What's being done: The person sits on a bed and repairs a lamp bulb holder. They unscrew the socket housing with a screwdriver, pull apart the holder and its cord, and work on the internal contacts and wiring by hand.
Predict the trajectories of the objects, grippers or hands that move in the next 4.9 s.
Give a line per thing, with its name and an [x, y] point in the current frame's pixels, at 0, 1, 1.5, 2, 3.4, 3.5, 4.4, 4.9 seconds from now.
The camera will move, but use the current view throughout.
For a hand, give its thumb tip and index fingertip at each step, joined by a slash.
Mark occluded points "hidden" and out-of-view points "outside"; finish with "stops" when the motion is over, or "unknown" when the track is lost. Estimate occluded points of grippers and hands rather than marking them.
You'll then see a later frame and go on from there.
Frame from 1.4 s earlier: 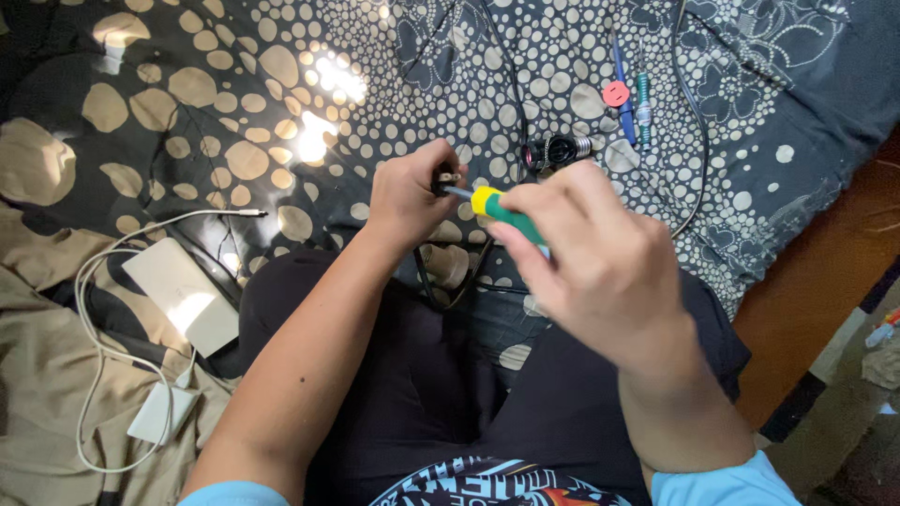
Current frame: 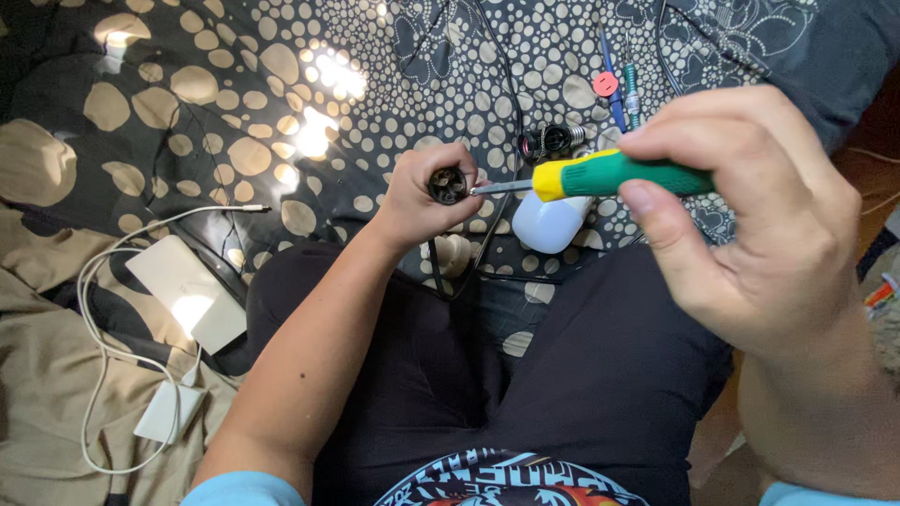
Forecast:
green and yellow screwdriver: [579, 177] [593, 191] [561, 160] [541, 168] [553, 167] [553, 167] [556, 169] [543, 158]
black bulb holder with cord: [447, 186] [468, 181] [422, 150] [422, 156] [418, 154] [417, 154] [413, 150] [403, 146]
left hand: [480, 195]/[460, 187] [489, 209]/[487, 170] [461, 175]/[442, 141] [468, 164]/[444, 147] [462, 160]/[439, 147] [463, 160]/[440, 146] [460, 157]/[434, 143] [453, 150]/[425, 138]
right hand: [625, 177]/[644, 136] [644, 174]/[646, 173] [604, 146]/[601, 151] [588, 158]/[583, 163] [605, 159]/[608, 158] [605, 159]/[608, 158] [600, 177]/[617, 173] [577, 167]/[594, 153]

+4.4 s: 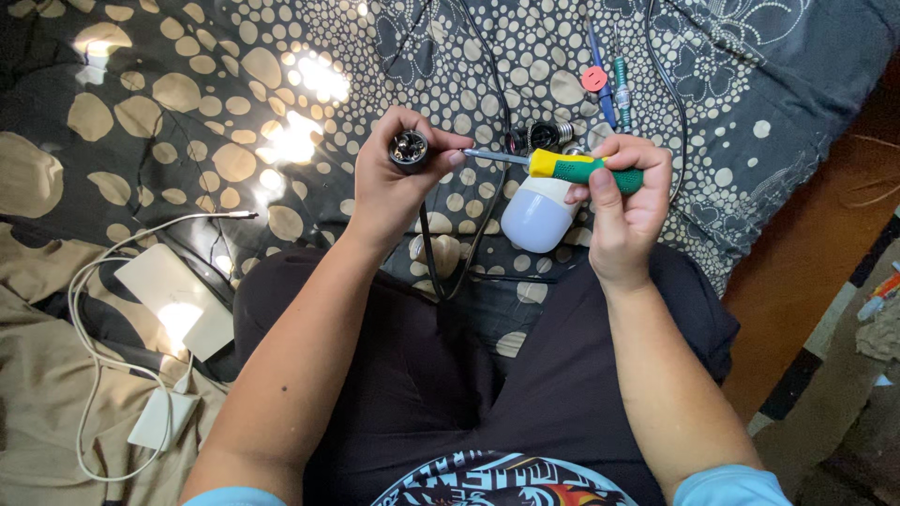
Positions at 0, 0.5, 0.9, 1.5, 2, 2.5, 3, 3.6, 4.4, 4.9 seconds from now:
green and yellow screwdriver: [553, 164] [539, 154] [558, 140] [572, 122] stops
black bulb holder with cord: [408, 149] [398, 144] [405, 146] [420, 153] [434, 157] [470, 201] [483, 211] [487, 214] [488, 237] [487, 239]
left hand: [456, 155]/[429, 141] [449, 147]/[419, 136] [454, 151]/[425, 136] [463, 162]/[445, 141] [472, 176]/[454, 146] [492, 226]/[488, 176] [505, 234]/[491, 169] [498, 259]/[503, 176] [494, 250]/[513, 217] [499, 253]/[513, 222]
right hand: [597, 171]/[615, 167] [574, 162]/[592, 147] [596, 140]/[602, 132] [602, 107]/[610, 109] [590, 121]/[630, 105] [507, 230]/[514, 212] [499, 233]/[509, 209] [525, 222]/[513, 206] [514, 239]/[524, 209] [515, 237]/[523, 210]

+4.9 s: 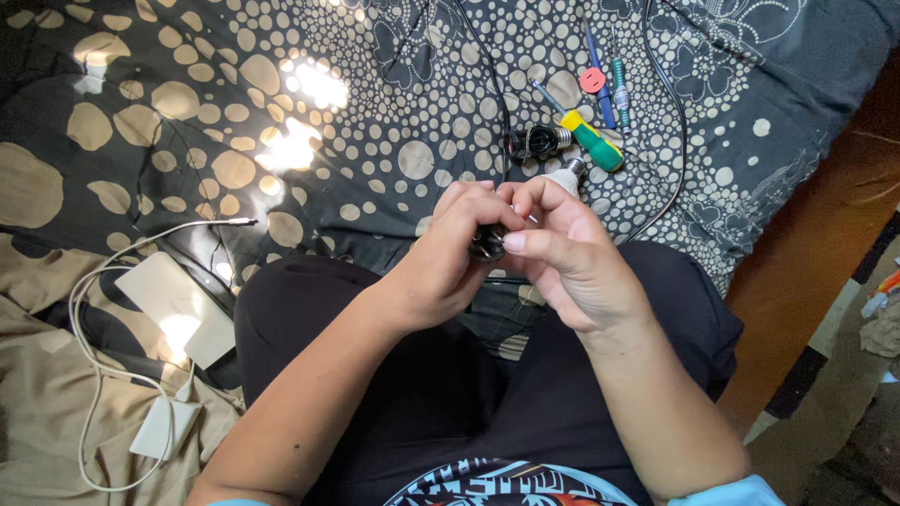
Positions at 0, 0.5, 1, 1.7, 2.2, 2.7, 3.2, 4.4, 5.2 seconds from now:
black bulb holder with cord: [488, 242] [480, 234] [469, 227] [472, 221] [476, 221] [471, 218] [469, 215] [467, 215] [455, 212]
left hand: [500, 255]/[514, 224] [493, 249]/[504, 219] [475, 256]/[492, 215] [475, 244]/[492, 213] [483, 242]/[495, 215] [478, 242]/[493, 213] [475, 239]/[490, 212] [464, 249]/[488, 209] [451, 244]/[471, 197]
right hand: [516, 239]/[524, 212] [508, 234]/[516, 208] [492, 229]/[503, 204] [502, 228]/[507, 205] [496, 227]/[508, 204] [494, 225]/[508, 204] [492, 221]/[502, 199] [491, 219]/[504, 198] [472, 213]/[485, 200]

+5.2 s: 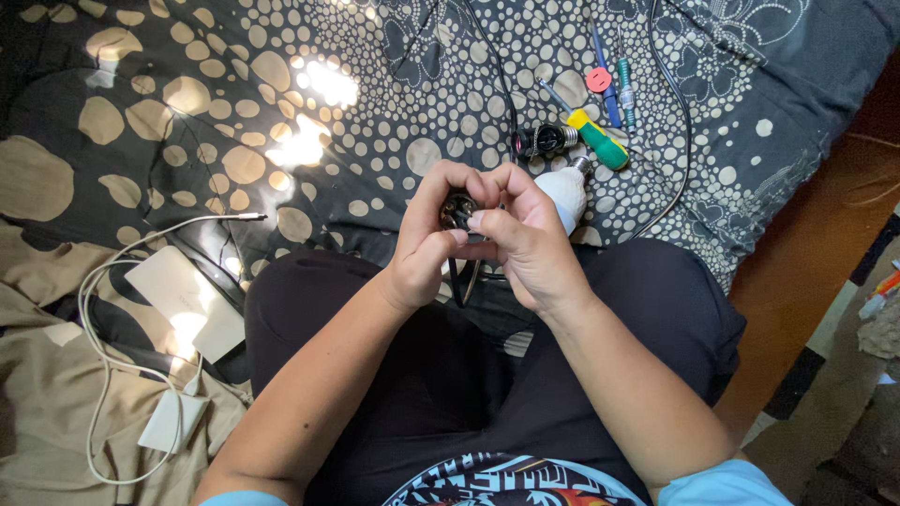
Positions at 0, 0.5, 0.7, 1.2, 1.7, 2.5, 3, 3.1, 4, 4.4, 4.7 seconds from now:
black bulb holder with cord: [458, 211] [454, 204] [463, 201] [474, 196] [455, 207] [473, 228] [474, 228] [475, 228] [476, 226] [478, 237] [476, 227]
left hand: [455, 243]/[475, 196] [457, 225]/[469, 180] [459, 238]/[472, 178] [483, 223]/[468, 175] [464, 223]/[449, 196] [481, 251]/[459, 218] [479, 252]/[473, 224] [474, 251]/[475, 222] [474, 238]/[473, 221] [481, 239]/[472, 233] [479, 232]/[462, 211]
right hand: [475, 212]/[488, 200] [472, 206]/[485, 196] [484, 199]/[495, 185] [507, 196]/[506, 164] [484, 237]/[492, 190] [495, 251]/[496, 224] [497, 247]/[497, 227] [496, 245]/[497, 224] [495, 249]/[497, 231] [496, 254]/[503, 244] [500, 244]/[497, 234]

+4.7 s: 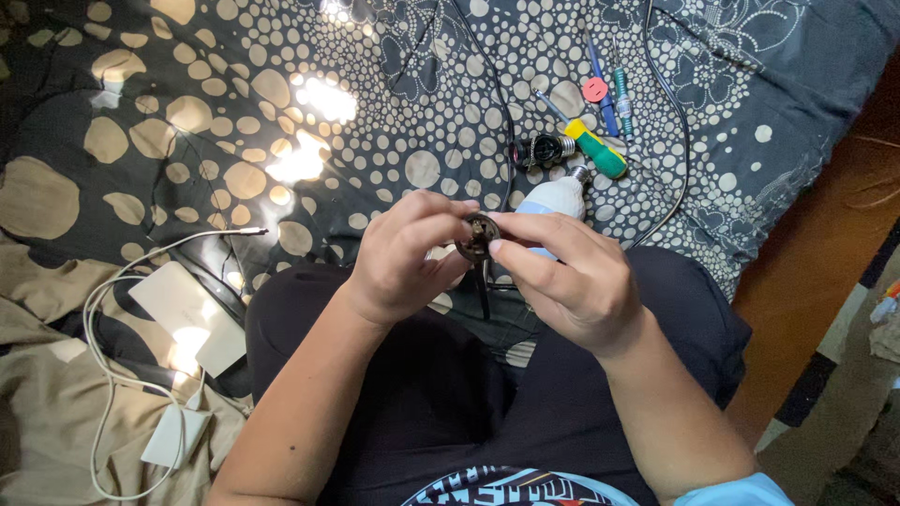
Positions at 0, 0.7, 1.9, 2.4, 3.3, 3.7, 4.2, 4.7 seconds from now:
black bulb holder with cord: [477, 236] [479, 197] [479, 212] [478, 214] [473, 210] [465, 206] [454, 190] [430, 168]
left hand: [480, 241]/[462, 220] [489, 229]/[496, 168] [484, 234]/[494, 187] [481, 241]/[487, 187] [477, 240]/[483, 183] [460, 229]/[476, 186] [450, 210]/[460, 157] [426, 185]/[430, 135]
right hand: [501, 253]/[497, 242] [510, 228]/[522, 203] [501, 222]/[507, 199] [499, 220]/[508, 202] [498, 216]/[501, 207] [487, 217]/[493, 207] [613, 139]/[617, 127] [566, 152]/[581, 122]

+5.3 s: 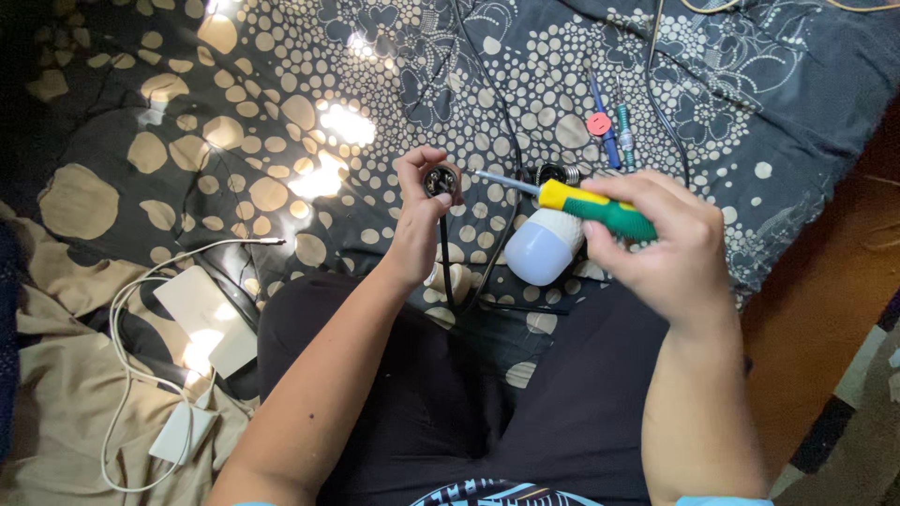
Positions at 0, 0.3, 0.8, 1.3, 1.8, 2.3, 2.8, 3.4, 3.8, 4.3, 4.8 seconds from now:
green and yellow screwdriver: [565, 198] [570, 215] [560, 225] [560, 226] [582, 219] [600, 135] [589, 145] stops
black bulb holder with cord: [442, 181] [448, 180] [457, 187] [465, 189] [460, 187] [468, 198] [482, 211] [485, 221] [495, 224] [497, 223] [491, 226]
left hand: [441, 200]/[438, 153] [454, 199]/[455, 162] [469, 202]/[460, 164] [472, 205]/[466, 166] [478, 205]/[467, 167] [487, 220]/[487, 187] [487, 232]/[483, 193] [493, 236]/[486, 196] [492, 244]/[491, 202] [503, 245]/[496, 212] [510, 253]/[512, 223]
right hand: [591, 221]/[594, 186] [595, 240]/[601, 199] [583, 251]/[587, 207] [583, 251]/[585, 208] [611, 242]/[613, 200] [598, 150]/[616, 123] [539, 205]/[547, 190] [505, 232]/[511, 216] [515, 231]/[520, 204] [528, 227]/[528, 214] [514, 241]/[519, 224]

